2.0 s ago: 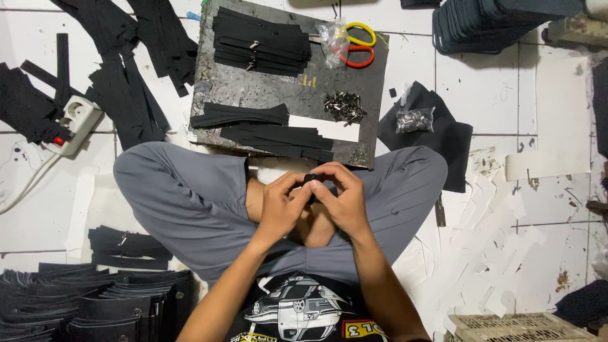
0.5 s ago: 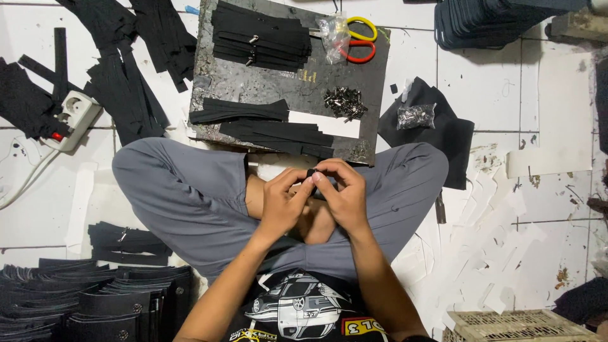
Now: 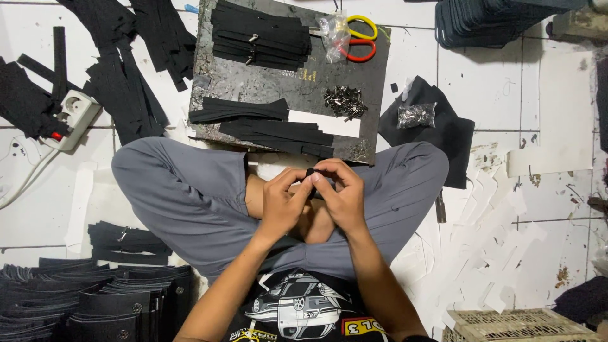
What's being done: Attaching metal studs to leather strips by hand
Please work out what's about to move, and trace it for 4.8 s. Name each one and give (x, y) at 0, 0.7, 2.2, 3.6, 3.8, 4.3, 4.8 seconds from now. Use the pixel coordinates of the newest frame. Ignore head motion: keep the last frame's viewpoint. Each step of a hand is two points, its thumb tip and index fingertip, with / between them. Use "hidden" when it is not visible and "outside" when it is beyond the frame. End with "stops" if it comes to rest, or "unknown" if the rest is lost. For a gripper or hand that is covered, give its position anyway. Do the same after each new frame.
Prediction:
black zipper strip: (311, 177) (313, 176) (295, 164) (282, 156) (279, 154) (285, 143) (273, 31)
small metal zipper slider: hidden hidden (290, 157) hidden (285, 157) (285, 144) hidden
left hand: (312, 177)/(313, 179) (310, 177)/(314, 178) (281, 147)/(282, 144) (269, 152)/(270, 156) (258, 147)/(258, 150) (245, 142)/(245, 143) (220, 67)/(185, 39)
right hand: (313, 174)/(314, 172) (314, 177)/(313, 169) (301, 166)/(299, 161) (292, 166)/(291, 168) (304, 165)/(297, 155) (324, 148)/(321, 138) (332, 73)/(354, 45)

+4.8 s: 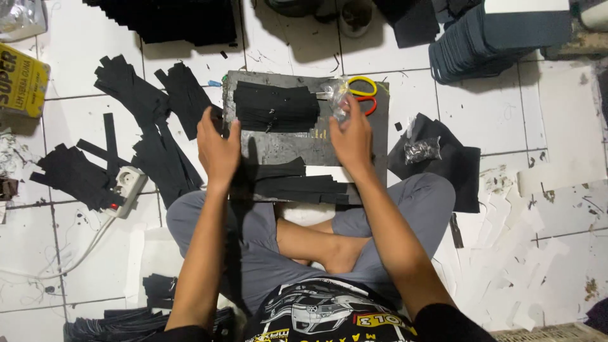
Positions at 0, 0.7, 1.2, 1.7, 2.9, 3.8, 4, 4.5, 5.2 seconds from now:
black zipper strip: hidden hidden hidden (263, 159) (268, 155) (311, 185) (320, 194) (311, 203) (317, 208)
left hand: (238, 126)/(210, 109) (282, 147)/(278, 120) (278, 201)/(281, 190) (295, 202)/(294, 183) (291, 205)/(290, 184) (309, 192)/(310, 192) (316, 207)/(318, 205) (307, 199)/(308, 194) (315, 196)/(319, 198)
right hand: (329, 120)/(345, 97) (380, 200)/(383, 191) (303, 186)/(302, 175) (313, 185)/(308, 176) (295, 161)/(292, 154) (322, 208)/(322, 195) (325, 191)/(326, 181) (316, 200)/(315, 194) (322, 201)/(321, 198)

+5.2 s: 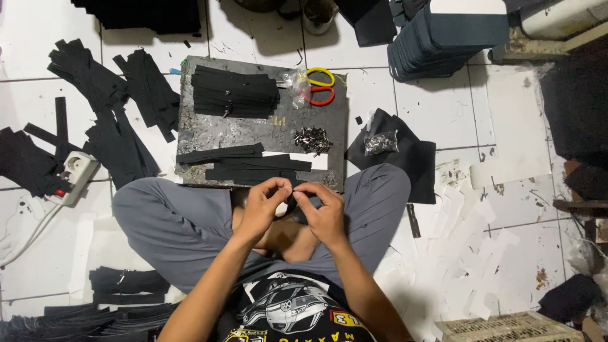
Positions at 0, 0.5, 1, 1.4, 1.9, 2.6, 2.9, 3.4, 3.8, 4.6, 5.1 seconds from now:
black zipper strip: (291, 199) (302, 190) (302, 189) (298, 190) (281, 203) (290, 189) (285, 186) (280, 187) (277, 192) (279, 193) (285, 198)
small metal zipper slider: hidden hidden hidden hidden hidden hidden (312, 157) (309, 169) (309, 176) (309, 183) (302, 194)
left hand: (289, 189)/(292, 191) (304, 185)/(305, 182) (301, 187)/(300, 183) (296, 191)/(295, 187) (280, 199)/(281, 193) (292, 186)/(297, 184) (290, 177)/(295, 175) (285, 184)/(288, 178) (281, 188)/(285, 182) (289, 194)/(291, 194) (289, 199)/(290, 195)
right hand: (295, 193)/(294, 190) (306, 186)/(304, 185) (307, 187)/(306, 185) (299, 193)/(301, 188) (318, 153)/(317, 147) (308, 152)/(310, 149) (313, 161)/(314, 158) (308, 177)/(309, 163) (311, 179)/(307, 167) (314, 183)/(311, 177) (307, 189)/(304, 183)

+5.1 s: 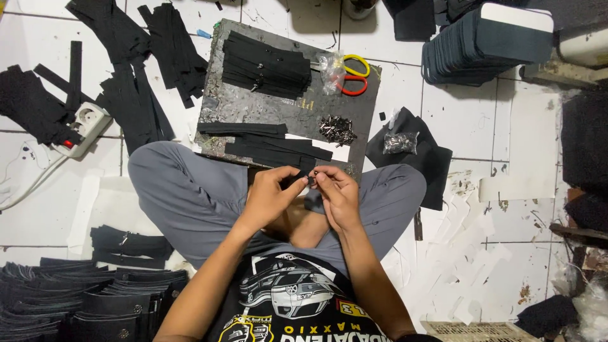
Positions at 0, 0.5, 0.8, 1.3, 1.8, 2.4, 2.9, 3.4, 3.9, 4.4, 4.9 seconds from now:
right hand: (320, 174)/(316, 168) (314, 180)/(314, 173) (314, 178)/(313, 171) (312, 179)/(310, 173) (308, 181)/(308, 172) (310, 178)/(309, 173) (313, 178)/(309, 174) (313, 176)/(307, 172) (312, 177)/(305, 174) (313, 175)/(312, 169) (311, 176)/(312, 170)

